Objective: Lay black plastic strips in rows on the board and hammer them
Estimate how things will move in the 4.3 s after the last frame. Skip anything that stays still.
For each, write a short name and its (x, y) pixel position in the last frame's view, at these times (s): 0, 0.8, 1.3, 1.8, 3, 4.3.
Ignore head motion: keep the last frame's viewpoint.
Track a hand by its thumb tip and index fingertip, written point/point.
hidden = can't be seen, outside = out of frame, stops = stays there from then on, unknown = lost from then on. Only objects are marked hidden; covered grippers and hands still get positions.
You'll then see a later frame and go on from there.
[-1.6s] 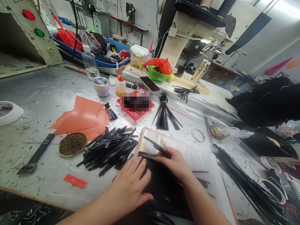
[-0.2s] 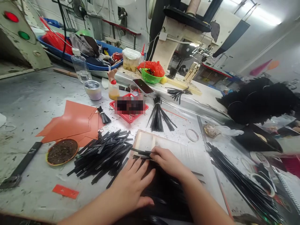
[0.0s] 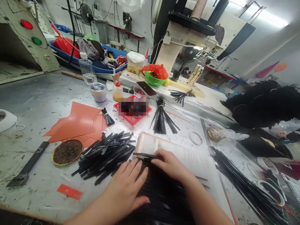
first bunch of black plastic strips: (155, 157) (148, 151) (157, 150) (163, 153) (149, 148) (160, 148)
left hand: (148, 201)/(148, 170) (151, 200)/(146, 171) (152, 201)/(147, 170) (156, 197)/(151, 168) (152, 196)/(148, 167) (161, 203)/(159, 169)
right hand: (152, 160)/(153, 161) (146, 153)/(147, 159) (155, 153)/(156, 157) (160, 159)/(161, 158) (147, 151)/(147, 154) (160, 152)/(157, 150)

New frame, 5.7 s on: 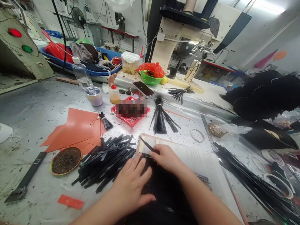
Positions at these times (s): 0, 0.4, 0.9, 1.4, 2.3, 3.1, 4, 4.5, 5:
first bunch of black plastic strips: (154, 150) (167, 153) (168, 149) (159, 152) (159, 149) (160, 149) (170, 148) (153, 145) (151, 143)
left hand: (156, 198)/(151, 169) (157, 197)/(151, 167) (166, 200)/(160, 169) (155, 195)/(150, 168) (155, 190)/(149, 164) (156, 191)/(150, 164) (163, 187)/(158, 162) (151, 167)/(147, 142) (146, 163)/(144, 141)
right hand: (150, 153)/(154, 158) (164, 157)/(169, 161) (167, 153)/(164, 152) (156, 158)/(156, 154) (156, 153)/(160, 159) (157, 151)/(161, 157) (162, 140)/(157, 143) (158, 146)/(153, 144) (154, 143)/(155, 147)

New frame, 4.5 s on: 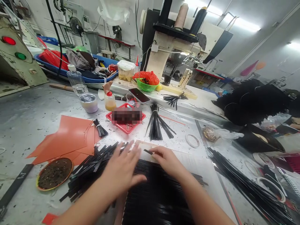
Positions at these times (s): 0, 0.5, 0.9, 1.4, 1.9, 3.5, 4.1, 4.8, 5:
first bunch of black plastic strips: (150, 153) (147, 151) (148, 150) (143, 159) (145, 159) hidden hidden hidden hidden
second bunch of black plastic strips: hidden hidden hidden hidden hidden (188, 145) (150, 151) (154, 151) (159, 152)
left hand: (147, 177)/(143, 150) (142, 173)/(140, 149) (136, 165)/(129, 145) (148, 194)/(143, 170) (151, 198)/(144, 169) unknown
right hand: (154, 154)/(149, 152) (150, 151)/(151, 154) (150, 151)/(151, 155) (143, 155)/(145, 160) (149, 158)/(151, 159) (191, 148)/(192, 151) (147, 156)/(149, 157) (151, 155)/(155, 158) (157, 156)/(159, 159)

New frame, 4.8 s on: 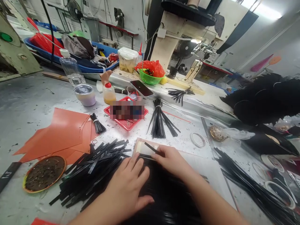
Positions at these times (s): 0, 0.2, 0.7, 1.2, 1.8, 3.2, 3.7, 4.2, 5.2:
second bunch of black plastic strips: (156, 151) (162, 153) (165, 143) (146, 154) (152, 154) hidden hidden hidden hidden
third bunch of black plastic strips: hidden hidden hidden hidden hidden (228, 150) (150, 147) (154, 149) (163, 146)
left hand: (154, 199)/(148, 169) (153, 194)/(148, 168) (167, 198)/(163, 168) (151, 188)/(147, 166) (152, 188)/(147, 165) (158, 181)/(159, 162) (153, 183)/(148, 162) (154, 186)/(148, 163) (156, 185)/(149, 161)
right hand: (152, 155)/(157, 159) (159, 157)/(162, 160) (167, 145)/(163, 145) (150, 152)/(147, 153) (155, 153)/(154, 156) (230, 153)/(223, 149) (150, 150)/(153, 154) (153, 158)/(154, 153) (159, 151)/(163, 154)

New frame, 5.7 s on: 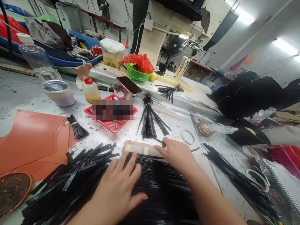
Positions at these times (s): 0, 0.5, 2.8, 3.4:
third bunch of black plastic strips: (162, 142) (138, 154) hidden hidden
single black plastic strip: hidden hidden (218, 151) (150, 147)
left hand: (148, 193)/(139, 166) (146, 191)/(139, 169) (148, 181)/(143, 154) (145, 179)/(138, 158)
right hand: (156, 146)/(162, 149) (139, 151)/(140, 155) (219, 153)/(216, 151) (152, 146)/(153, 151)

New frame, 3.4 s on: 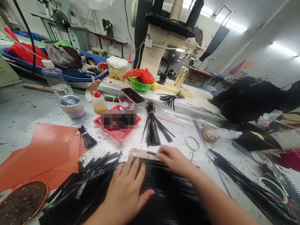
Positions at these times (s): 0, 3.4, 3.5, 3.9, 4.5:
single black plastic strip: (157, 154) (169, 160) stops
long metal ruler with red strip: (213, 167) (213, 167) (213, 167) (211, 174) (211, 171)
left hand: (153, 186)/(145, 165) outside outside outside outside

